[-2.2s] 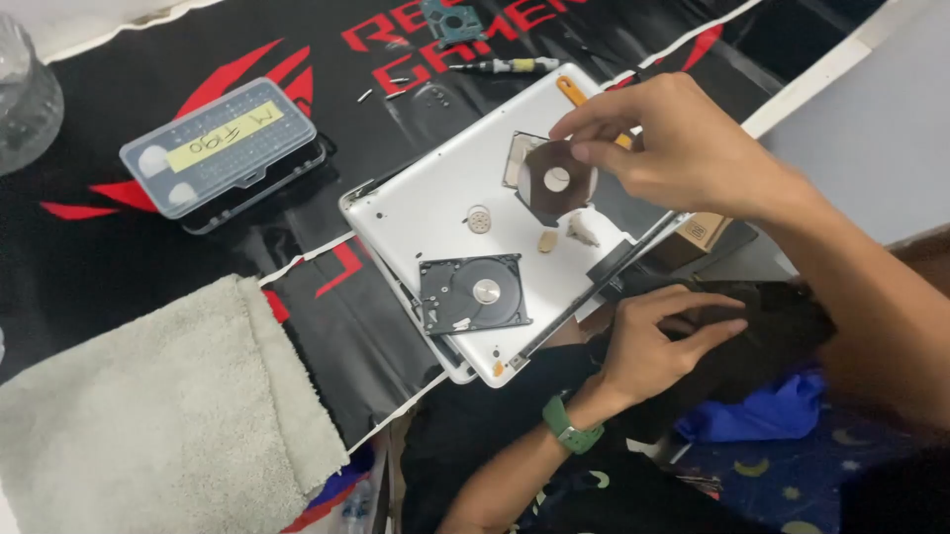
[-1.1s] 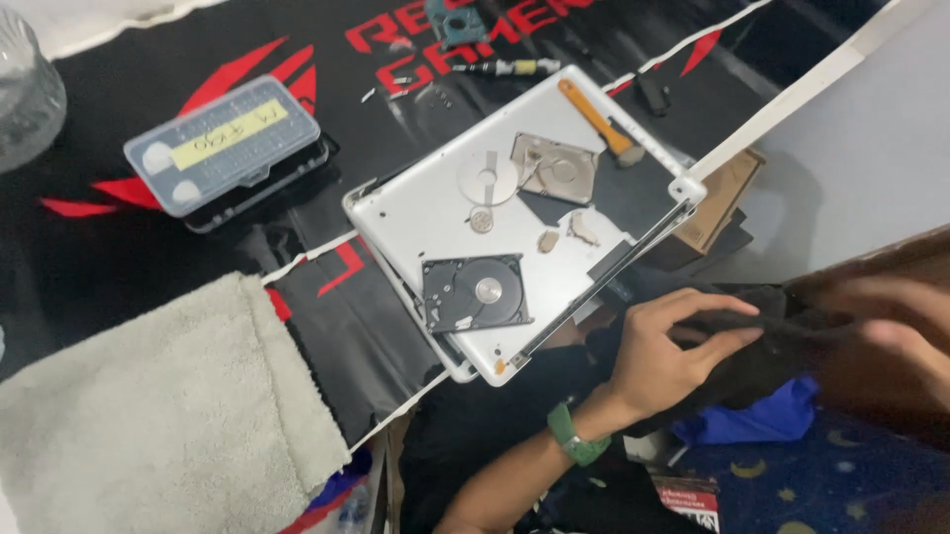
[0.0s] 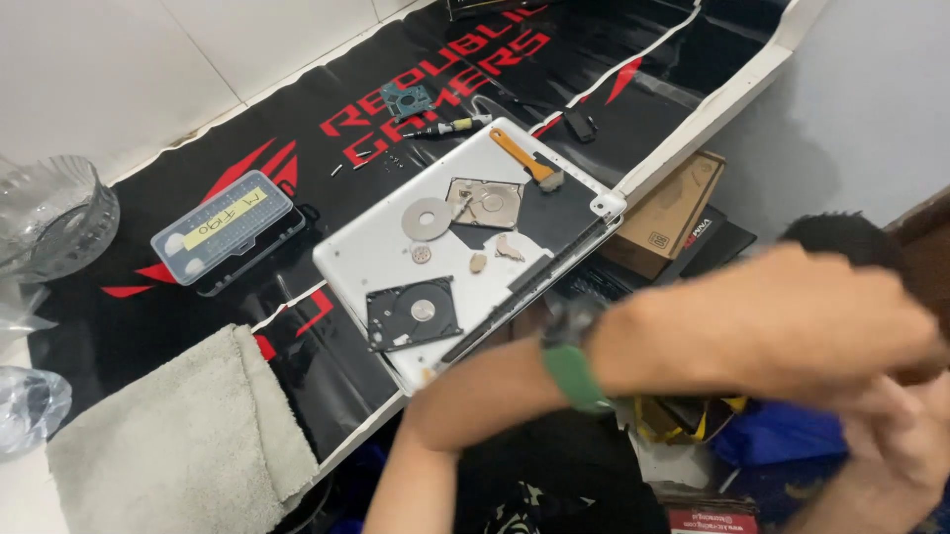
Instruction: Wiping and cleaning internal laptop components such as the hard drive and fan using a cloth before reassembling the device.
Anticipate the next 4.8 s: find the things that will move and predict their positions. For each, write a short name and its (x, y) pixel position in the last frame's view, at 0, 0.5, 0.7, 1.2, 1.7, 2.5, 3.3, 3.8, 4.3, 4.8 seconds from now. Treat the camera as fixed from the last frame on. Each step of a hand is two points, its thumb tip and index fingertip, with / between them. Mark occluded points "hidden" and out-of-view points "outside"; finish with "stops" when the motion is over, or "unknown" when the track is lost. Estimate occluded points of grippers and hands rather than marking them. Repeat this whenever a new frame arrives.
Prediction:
shiny hard drive platter: (426, 218) (426, 218) (426, 218) (426, 218) (416, 221) (420, 216) (683, 343) (690, 356) (695, 357) (698, 353)
black cloth: (762, 315) (770, 318) (746, 348) (767, 393) (744, 363) (737, 378) (747, 362) (732, 392) (685, 407) (697, 400)
right hand: (908, 352)/(894, 359) (843, 344)/(844, 336) (841, 330)/(845, 340) (846, 328)/(843, 361) (828, 325)/(821, 345) (818, 323)/(823, 358) (792, 314)/(778, 321) (772, 391)/(760, 377) (722, 373)/(723, 372) (707, 377)/(742, 352)

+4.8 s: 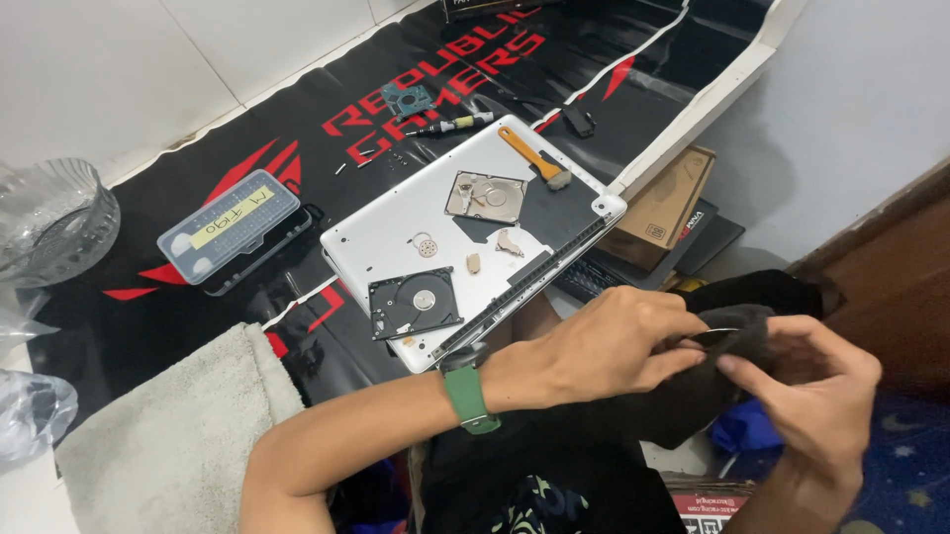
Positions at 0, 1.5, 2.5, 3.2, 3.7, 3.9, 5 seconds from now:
shiny hard drive platter: (714, 334) (744, 316) (749, 332) (767, 329) (811, 347) (803, 348) hidden
black cloth: (710, 383) (719, 371) (713, 378) (720, 378) (754, 363) (743, 372) (717, 377)
left hand: (699, 359)/(706, 338) (717, 341)/(727, 310) (719, 344)/(694, 333) (729, 381)/(663, 351) (722, 338)/(680, 363) (727, 355)/(738, 307) (731, 340)/(722, 317)
right hand: (719, 360)/(751, 335) (744, 348)/(805, 320) (722, 370)/(793, 321) (769, 351)/(829, 322) (817, 365)/(889, 356) (809, 361)/(875, 351) (760, 348)/(779, 333)

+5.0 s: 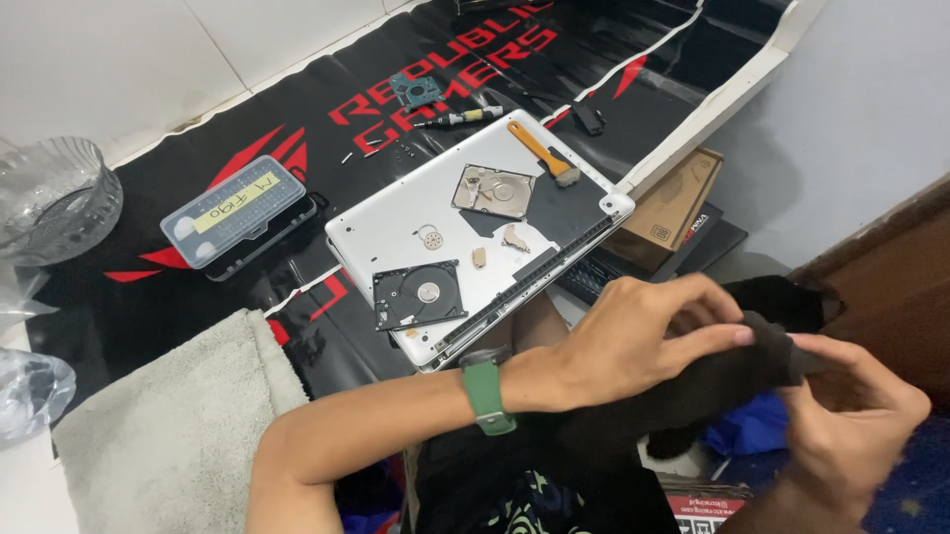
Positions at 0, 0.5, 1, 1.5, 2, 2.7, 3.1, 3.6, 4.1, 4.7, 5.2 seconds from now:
black cloth: (727, 378) (736, 369) (732, 373) (750, 360) (751, 377) (763, 353) (761, 362) (770, 370) (777, 345) (768, 357) (777, 350)
left hand: (746, 342)/(736, 318) (730, 364)/(731, 337) (720, 357)/(736, 338) (725, 355)/(722, 339) (738, 365)/(720, 342) (720, 364)/(719, 341) (719, 356)/(735, 334) (738, 383)/(711, 357) (725, 347)/(749, 320) (735, 365)/(705, 350) (719, 362)/(742, 335)
right hand: (771, 351)/(790, 336) (768, 345)/(788, 358) (741, 367)/(762, 365) (770, 355)/(774, 334) (756, 368)/(764, 382) (776, 356)/(790, 336) (786, 353)/(790, 363) (787, 348)/(804, 402) (771, 345)/(795, 334) (800, 358)/(797, 355) (812, 361)/(819, 353)

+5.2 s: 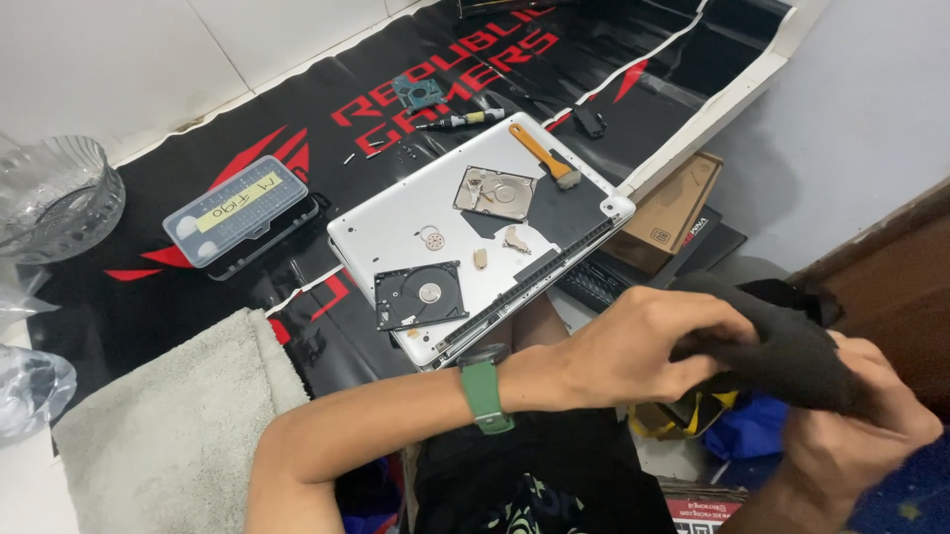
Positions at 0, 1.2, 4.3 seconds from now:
black cloth: (779, 353) (773, 363) (702, 86)
left hand: (721, 365)/(744, 338) (730, 376)/(706, 357) (551, 145)/(509, 94)
right hand: (813, 365)/(821, 357) (845, 353)/(841, 350) (780, 98)/(773, 110)

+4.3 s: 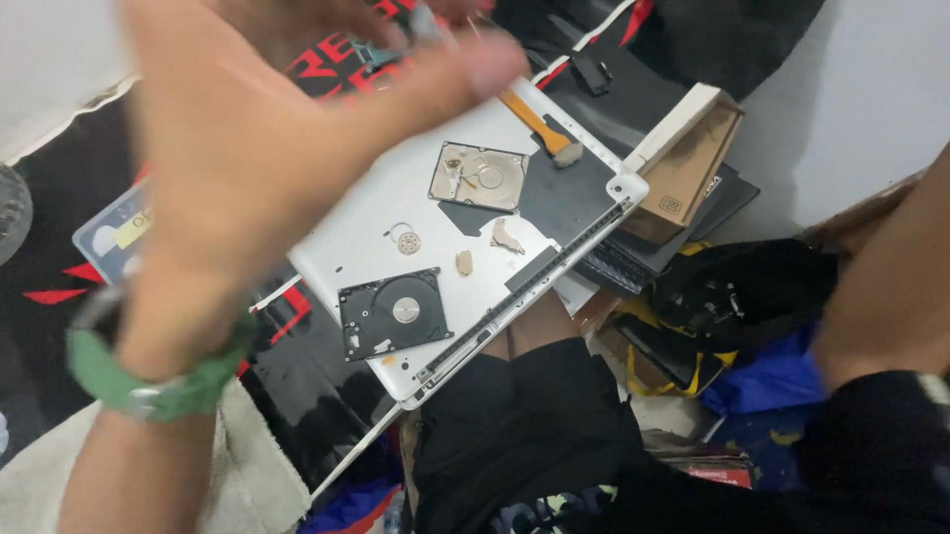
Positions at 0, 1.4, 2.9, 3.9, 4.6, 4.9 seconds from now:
shiny hard drive platter: hidden (482, 335) (503, 363) stops
left hand: (541, 187)/(473, 119) (489, 389)/(436, 301) (465, 377)/(508, 378) (450, 342)/(494, 374) (444, 348)/(493, 385) (446, 354)/(498, 380)
right hand: (869, 79)/(852, 93) (532, 365)/(533, 315) (540, 364)/(537, 327) (501, 406)/(520, 308) (479, 396)/(504, 308) (474, 410)/(496, 315)

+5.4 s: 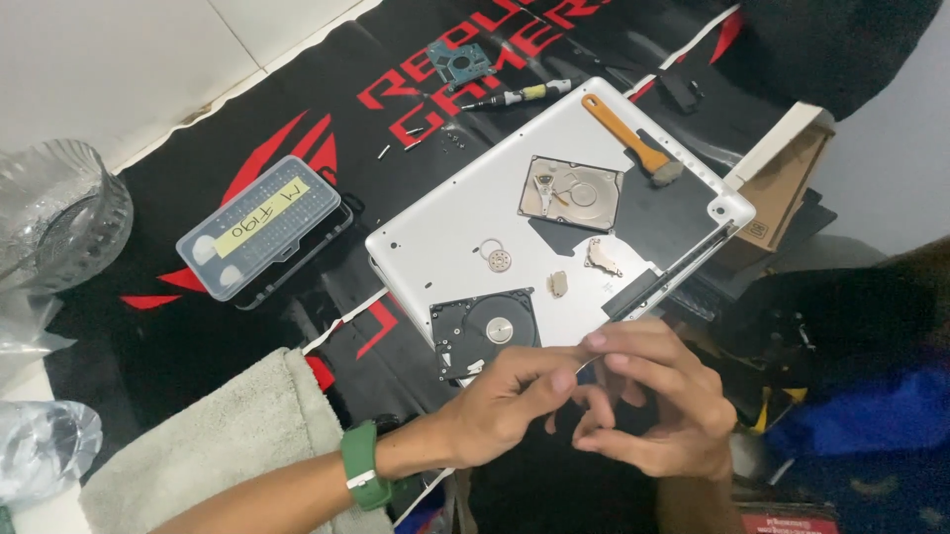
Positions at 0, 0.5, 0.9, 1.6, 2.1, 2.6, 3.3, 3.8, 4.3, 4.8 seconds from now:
shiny hard drive platter: (610, 392) (603, 390) (611, 382) (611, 386) (628, 404) (600, 401) (595, 385) (604, 388) (601, 382) (598, 379)
left hand: (572, 375)/(601, 426) (563, 367)/(582, 388) (567, 367)/(607, 333) (579, 383)/(619, 371) (617, 448)/(631, 428) (598, 461)/(593, 411) (601, 447)/(588, 403) (600, 435)/(602, 401) (593, 429)/(611, 389) (591, 426)/(610, 396)
right hand: (573, 439)/(609, 357) (571, 432)/(598, 376) (573, 421)/(583, 390) (643, 394)/(624, 377) (648, 381)/(652, 362) (602, 375)/(607, 346) (629, 409)/(603, 335) (599, 436)/(613, 348) (582, 418)/(618, 385) (586, 416)/(628, 356)

